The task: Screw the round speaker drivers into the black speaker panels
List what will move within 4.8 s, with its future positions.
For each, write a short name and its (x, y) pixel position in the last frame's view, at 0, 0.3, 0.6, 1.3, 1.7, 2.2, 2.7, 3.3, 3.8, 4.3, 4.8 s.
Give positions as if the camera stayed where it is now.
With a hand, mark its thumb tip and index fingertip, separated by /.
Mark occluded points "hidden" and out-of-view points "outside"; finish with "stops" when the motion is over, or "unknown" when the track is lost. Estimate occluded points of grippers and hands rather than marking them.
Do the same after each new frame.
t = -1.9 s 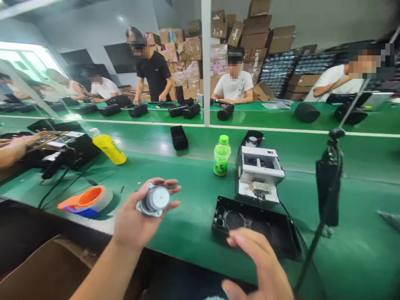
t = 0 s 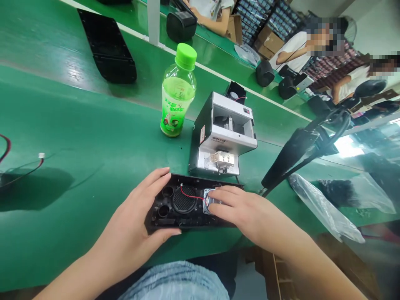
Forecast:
round silver speaker driver with red wire: (213, 202) (216, 204) (214, 208) (220, 209) (224, 209) (224, 209) (221, 205) (219, 202) (213, 200) (211, 198) (212, 202)
round silver speaker driver with red wire: outside outside outside hidden (188, 286) outside (137, 247) (199, 202) (190, 197) stops
left hand: (178, 224)/(172, 174) (80, 200)/outside (8, 188)/outside (0, 247)/(73, 188) outside/(174, 248) unknown
right hand: (231, 214)/(210, 213) (240, 217)/(208, 210) (219, 222)/(203, 211) (172, 297)/(179, 224) outside/(174, 243) outside/(165, 293) (195, 203)/(204, 199) (222, 201)/(222, 209) (222, 208)/(220, 212) (222, 208)/(218, 210) (325, 181)/(348, 166)

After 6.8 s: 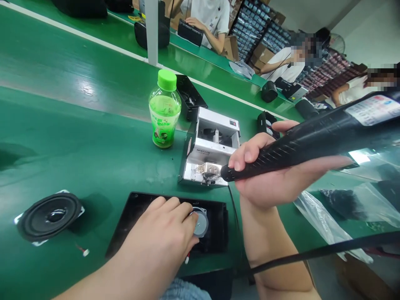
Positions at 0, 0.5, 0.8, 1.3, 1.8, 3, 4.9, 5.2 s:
black electric screwdriver: (316, 140) (319, 135) (337, 150) (329, 210) (311, 196) (287, 193) (299, 221) (332, 199)
left hand: (194, 231)/(194, 223) (192, 231)/(193, 225) (189, 231)/(194, 223) (190, 231)/(197, 217) (190, 223)/(193, 219) (189, 232)/(195, 218) (195, 232)/(194, 221) (194, 234)/(196, 217)
right hand: (378, 150)/(276, 126) (385, 151)/(275, 113) outside/(292, 116) outside/(302, 177) (375, 205)/(294, 175) (342, 207)/(270, 171) (285, 249)/(241, 187) outside/(318, 149)

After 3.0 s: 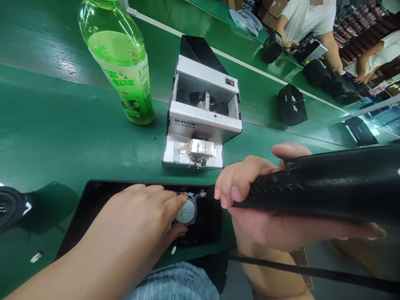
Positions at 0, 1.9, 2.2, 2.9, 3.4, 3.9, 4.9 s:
black electric screwdriver: (322, 185) hidden hidden hidden hidden (338, 289) hidden
left hand: (176, 221)/(182, 206) (182, 222)/(181, 209) (181, 223)/(184, 204) (173, 223)/(181, 206) (178, 219)/(189, 203) (180, 220)/(178, 219) (177, 222)/(184, 209)

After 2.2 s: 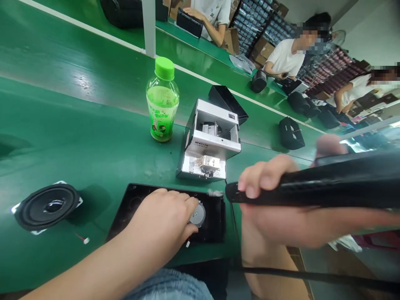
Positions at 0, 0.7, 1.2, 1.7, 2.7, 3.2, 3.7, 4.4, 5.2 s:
black electric screwdriver: (325, 183) (311, 137) (317, 240) (295, 238) outside (315, 132) (287, 163) (218, 184) (229, 180)
left hand: (192, 225)/(194, 208) (186, 223)/(192, 210) (189, 220)/(198, 208) (191, 221)/(190, 220) (188, 223)/(193, 213) (194, 229)/(199, 219) (193, 254)/(200, 237) (193, 251)/(200, 236) (191, 244)/(199, 232)
right hand: outside/(314, 136) (358, 158)/(275, 114) outside/(311, 206) (380, 269)/(285, 208) (290, 299)/(270, 245) unknown

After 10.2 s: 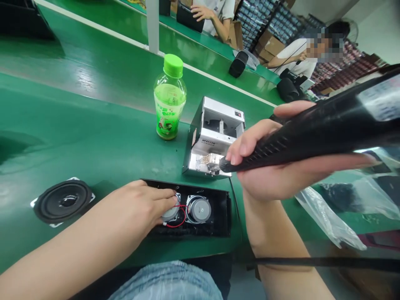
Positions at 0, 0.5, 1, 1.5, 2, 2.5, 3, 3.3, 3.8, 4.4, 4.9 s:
black electric screwdriver: (319, 129) (317, 123) (334, 121) (324, 119) (355, 157) (305, 160) (270, 167) (263, 167) (247, 166) (244, 186) (364, 173)
left hand: (164, 205)/(175, 210) (162, 211)/(175, 204) (161, 211)/(175, 205) (161, 213)/(175, 207) (160, 215)/(175, 207) (164, 212)/(177, 204) (168, 206)/(175, 206) (172, 204)/(176, 205) (170, 204)/(176, 206) (166, 213)/(173, 211) (162, 212)/(176, 205)
right hand: (392, 96)/(268, 99) (379, 122)/(280, 91) outside/(297, 84) outside/(283, 89) unknown

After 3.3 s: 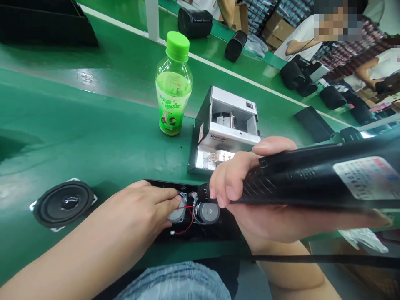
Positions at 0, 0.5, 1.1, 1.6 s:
black electric screwdriver: (306, 175) (283, 173) hidden hidden
left hand: (179, 208)/(183, 207) (176, 206)/(183, 208) (172, 215)/(180, 212) (168, 214)/(183, 205)

